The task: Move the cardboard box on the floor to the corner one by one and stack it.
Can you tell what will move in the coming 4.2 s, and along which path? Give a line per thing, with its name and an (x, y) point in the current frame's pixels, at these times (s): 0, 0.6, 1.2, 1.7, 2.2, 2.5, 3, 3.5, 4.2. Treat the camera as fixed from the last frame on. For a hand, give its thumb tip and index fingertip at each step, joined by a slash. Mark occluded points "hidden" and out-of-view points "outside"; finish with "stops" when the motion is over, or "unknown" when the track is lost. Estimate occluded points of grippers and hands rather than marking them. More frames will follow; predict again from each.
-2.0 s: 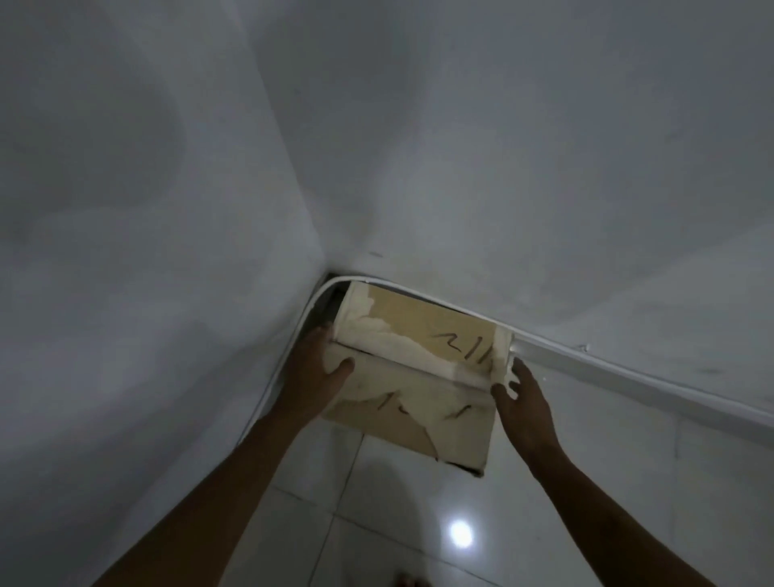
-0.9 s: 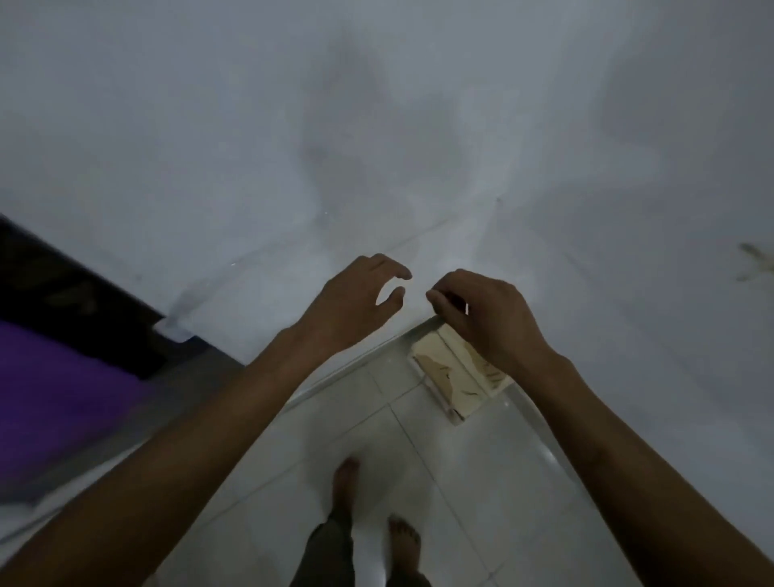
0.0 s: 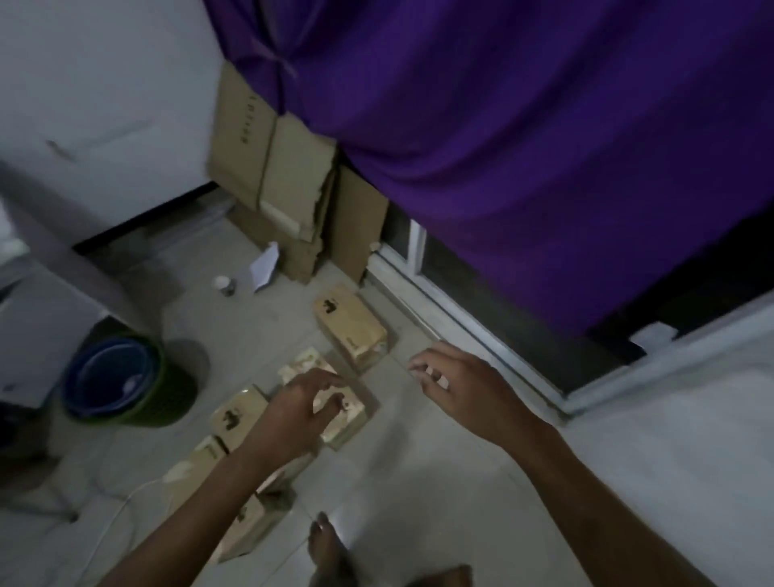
pale stained cardboard box with writing: (324, 395) (324, 395) (324, 395) (326, 398) (361, 412) (391, 408) (522, 484) outside outside
left hand: (338, 396)/(347, 384) (222, 443)/(226, 432) (304, 377)/(304, 375) (308, 357)/(299, 354) (320, 372)/(324, 391) (343, 372)/(351, 387) (474, 416)/(484, 411) (640, 570)/(665, 573) outside
right hand: (419, 375)/(408, 368) (293, 384)/(284, 380) (362, 393)/(357, 391) (364, 404)/(364, 411) (404, 425)/(395, 428) (433, 433)/(433, 424) (569, 571)/(570, 557) outside outside

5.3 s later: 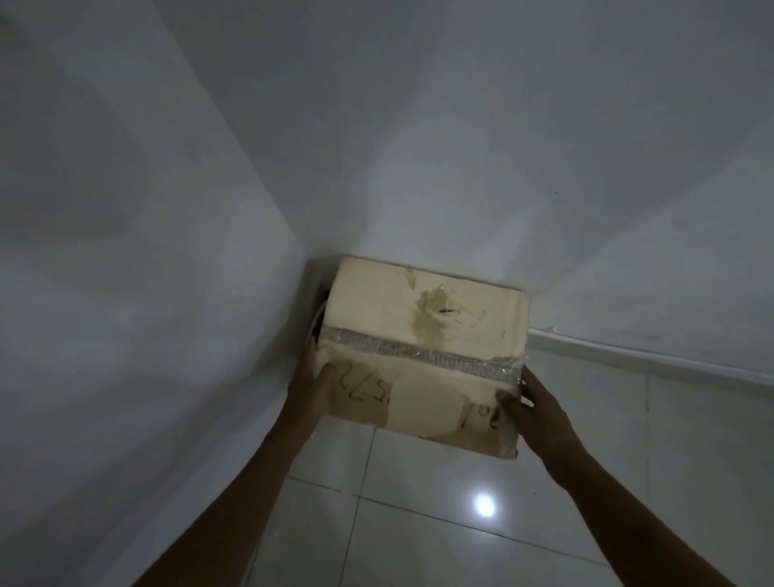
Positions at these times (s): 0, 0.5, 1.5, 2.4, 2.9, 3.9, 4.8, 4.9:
left hand: (337, 362)/(322, 331) (379, 530)/(367, 462) unknown
right hand: (502, 389)/(505, 362) (572, 444)/(556, 407) unknown

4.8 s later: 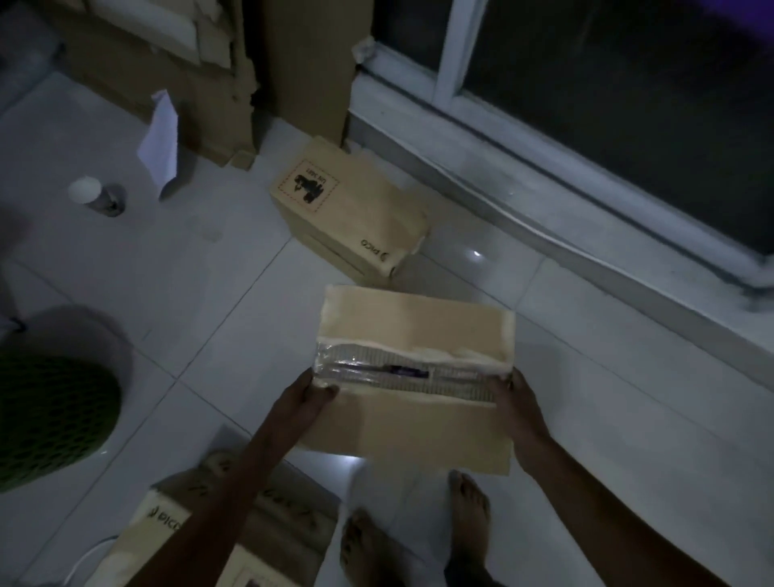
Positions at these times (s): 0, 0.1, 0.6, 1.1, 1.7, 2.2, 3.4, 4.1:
brown cardboard box with wide torn taped seam: (411, 378) (462, 375) outside outside outside outside outside outside
left hand: (332, 388)/(336, 378) (378, 381)/(383, 365) outside outside outside outside outside (737, 337)/(741, 310)
right hand: (488, 370)/(494, 361) (560, 381)/(561, 368) outside outside outside outside unknown

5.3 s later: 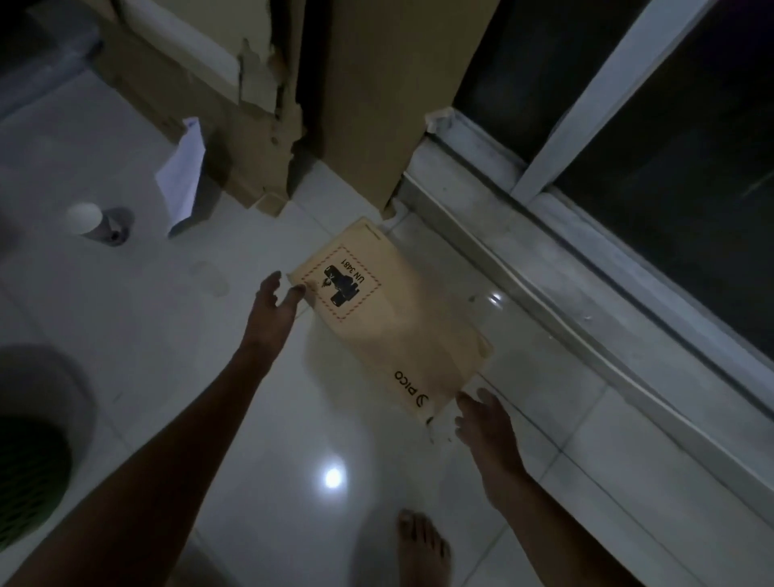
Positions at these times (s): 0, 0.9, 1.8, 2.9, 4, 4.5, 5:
plain brown cardboard box with thin seam: (389, 317) (442, 327) hidden hidden hidden hidden hidden
left hand: (299, 283)/(278, 270) (339, 296)/(360, 259) unknown
right hand: (458, 394)/(474, 386) (559, 350)/(563, 327) unknown

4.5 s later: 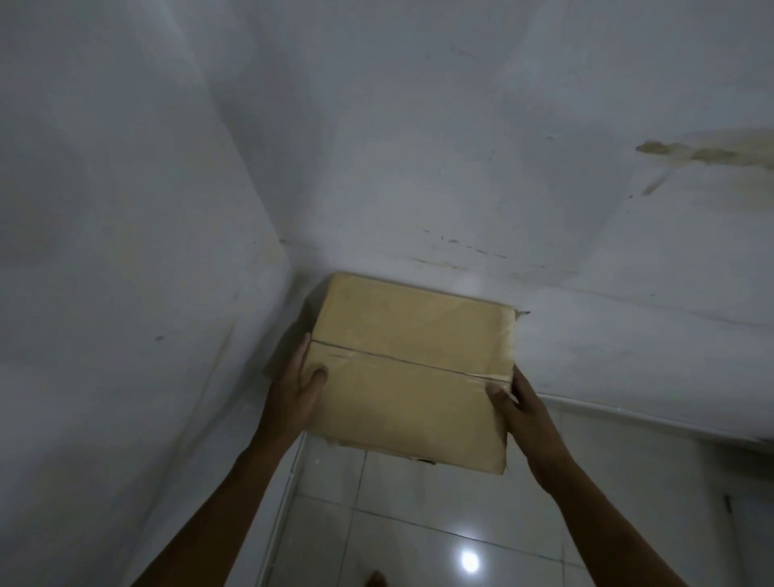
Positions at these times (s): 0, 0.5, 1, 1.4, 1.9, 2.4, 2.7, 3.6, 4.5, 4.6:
left hand: (323, 366)/(307, 331) (354, 415)/(343, 369) outside outside unknown
right hand: (493, 383)/(497, 357) (529, 431)/(530, 390) outside outside unknown

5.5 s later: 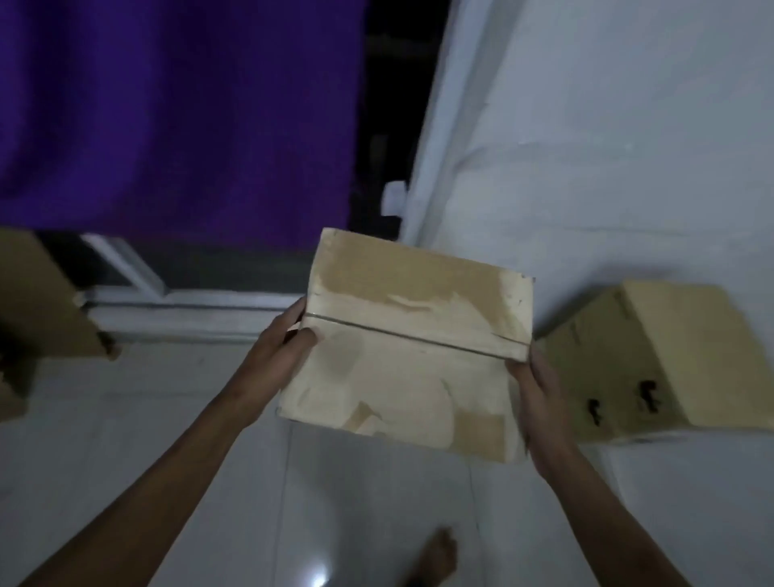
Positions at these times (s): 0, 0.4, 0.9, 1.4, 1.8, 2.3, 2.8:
cardboard box with half-peeled pale top: (411, 345) (658, 325) outside outside outside (770, 333) outside
left hand: (315, 327)/(324, 289) (579, 266)/(611, 238) (744, 277)/outside (768, 241)/outside (767, 244)/outside (743, 256)/(766, 241) (747, 257)/(769, 237)
right hand: (514, 349)/(515, 324) outside outside outside outside outside outside

